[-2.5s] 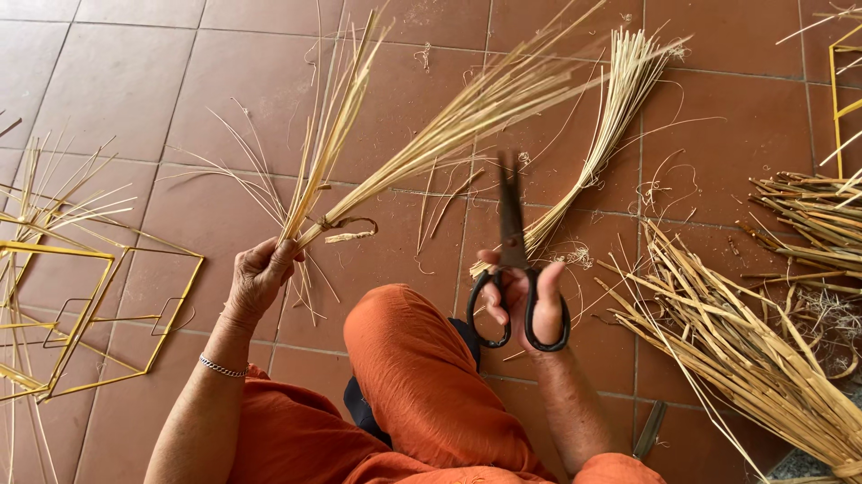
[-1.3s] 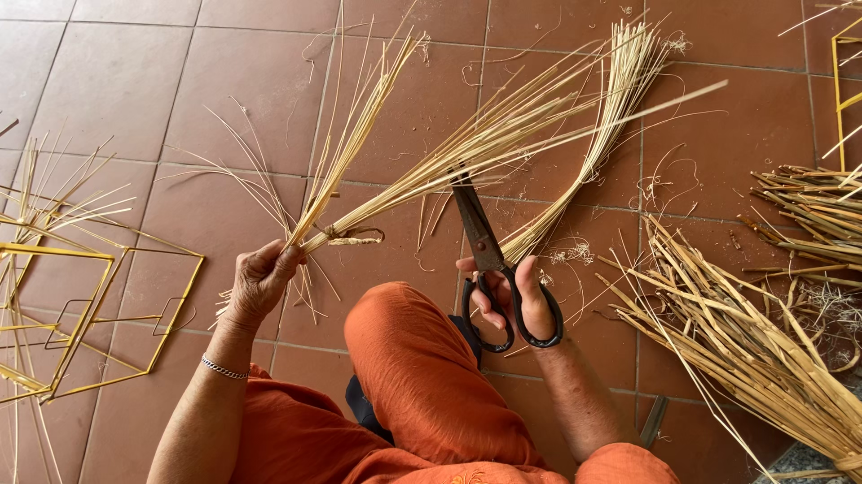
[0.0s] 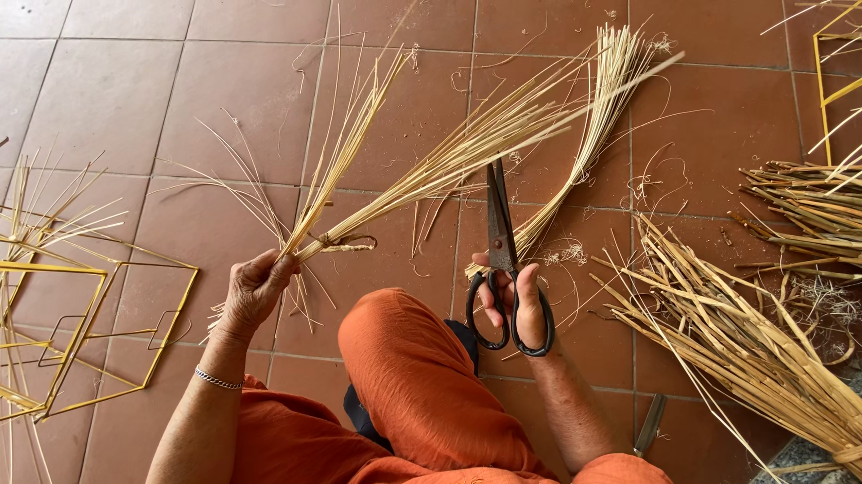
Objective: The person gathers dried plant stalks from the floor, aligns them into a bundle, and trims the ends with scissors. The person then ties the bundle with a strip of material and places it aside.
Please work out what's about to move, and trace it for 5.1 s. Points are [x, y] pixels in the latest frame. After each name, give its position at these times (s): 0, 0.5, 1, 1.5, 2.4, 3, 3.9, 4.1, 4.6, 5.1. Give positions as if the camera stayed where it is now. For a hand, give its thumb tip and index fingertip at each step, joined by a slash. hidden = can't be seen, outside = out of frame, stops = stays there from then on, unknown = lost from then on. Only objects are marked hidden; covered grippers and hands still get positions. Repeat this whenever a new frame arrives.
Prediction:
bundle of pale split stalks: [393, 195] [392, 194] [374, 151] [368, 142] [388, 156] [429, 190] [368, 266] [314, 294] [231, 259] [209, 258]
black scissors: [502, 257] [505, 265] [503, 307] hidden hidden hidden hidden hidden hidden hidden
brown tying strip: [346, 242] [359, 237] [356, 202] [380, 198] [376, 216] [385, 234] [465, 166] [505, 119] [363, 294] [253, 340]
left hand: [293, 257]/[298, 268] [303, 252]/[305, 260] [305, 231]/[322, 242] [331, 246]/[350, 258] [363, 256]/[379, 260] [370, 272]/[381, 279] [287, 348]/[291, 350] [226, 384]/[240, 389] [262, 347]/[262, 336] [245, 355]/[247, 336]
right hand: [539, 266]/[476, 258] [535, 272]/[477, 263] [501, 321]/[512, 302] [494, 219]/[497, 214] [383, 201]/[394, 203] [393, 261]/[384, 248] [483, 166]/[477, 164] [524, 117]/[508, 115] [340, 265]/[340, 274] [260, 344]/[241, 343]

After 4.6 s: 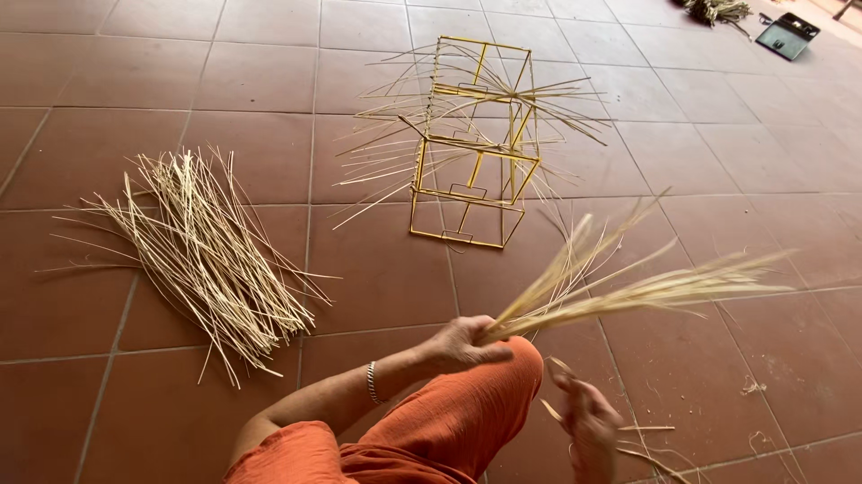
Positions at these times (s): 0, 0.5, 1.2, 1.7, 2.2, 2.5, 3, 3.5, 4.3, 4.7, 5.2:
bundle of pale split stalks: [572, 307] [566, 289] [587, 298] [563, 272] [617, 317] [617, 339] [596, 302] [605, 299] [566, 280] [579, 261] [601, 336]
brown tying strip: [555, 411] [511, 340] [507, 346] [521, 352] [517, 348] [512, 353] [512, 344] [510, 346] [535, 365] [579, 366] [534, 353]
left hand: [505, 347]/[503, 339] [498, 338]/[507, 331] [486, 348]/[505, 342] [497, 321]/[499, 327] [522, 363]/[521, 354] [513, 364]/[510, 362] [507, 342]/[511, 337] [511, 332]/[513, 331] [499, 316]/[499, 320] [509, 291]/[505, 294] [546, 328]/[528, 317]
right hand: [578, 385]/[561, 382] [510, 347]/[508, 333] [520, 349]/[529, 339] [534, 364]/[529, 351] [522, 359]/[525, 347] [519, 364]/[521, 351] [517, 355]/[519, 356] [518, 355]/[516, 340] [586, 354]/[565, 363] [600, 354]/[596, 350] [569, 349]/[571, 321]

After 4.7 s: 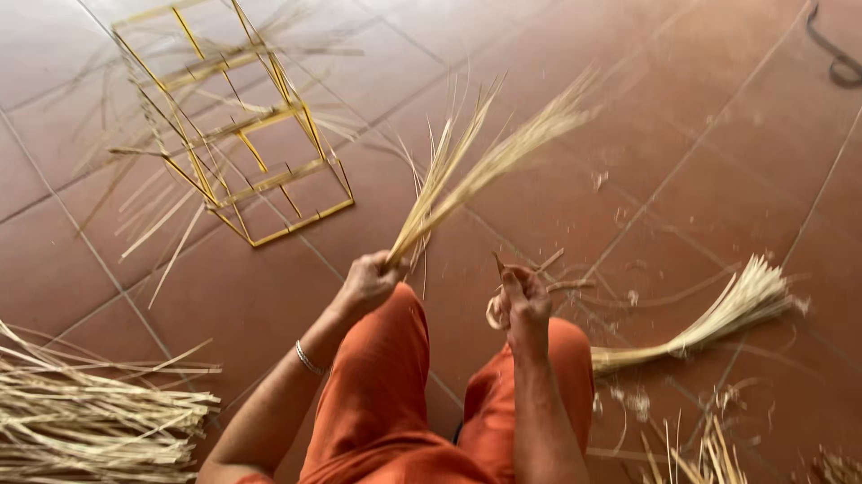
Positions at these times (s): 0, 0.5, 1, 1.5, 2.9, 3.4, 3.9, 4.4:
bundle of pale split stalks: [451, 199] [500, 260] [523, 267] [565, 268] [595, 285] [613, 278] [643, 280] [614, 285]
brown tying strip: [497, 296] [453, 309] [465, 296] [505, 297] [531, 307] [522, 307] stops
left hand: [405, 263]/[404, 266] [452, 281]/[431, 280] [439, 293]/[442, 271] [435, 297]/[425, 303] [427, 267]/[456, 296] [428, 263]/[449, 284] [448, 268]/[448, 249] [501, 293]/[504, 281]
right hand: [509, 275]/[504, 272] [478, 289]/[471, 260] [498, 267]/[488, 268] [536, 267]/[528, 264] [565, 283]/[562, 281] [542, 276]/[541, 274] [539, 280]/[538, 277] [539, 279]/[543, 271]

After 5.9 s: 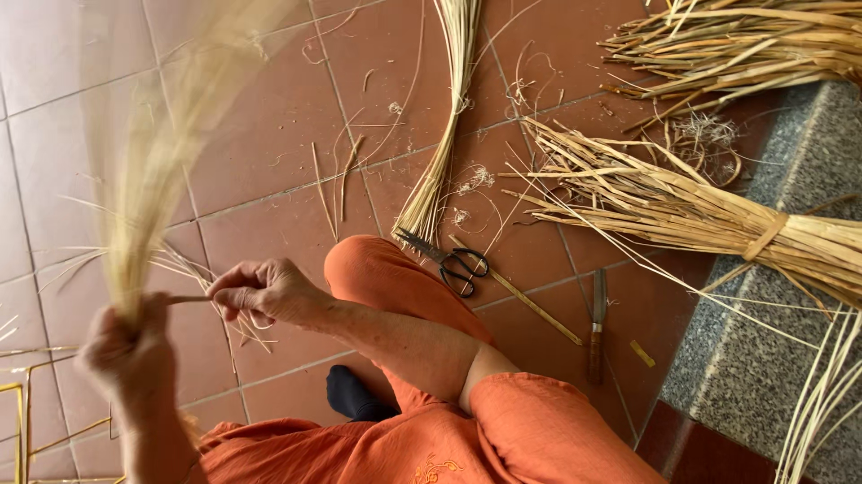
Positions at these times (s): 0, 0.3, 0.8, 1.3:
bundle of pale split stalks: [132, 262] [95, 284] [208, 264] [227, 272]
brown tying strip: [193, 298] [175, 289] [158, 275] [186, 300]
left hand: [156, 297]/[157, 312] [137, 305]/[108, 305] [193, 284]/[200, 272] [191, 314]/[190, 323]
right hand: [221, 294]/[212, 292] [230, 282]/[233, 284] [222, 281]/[202, 281] [205, 311]/[206, 293]

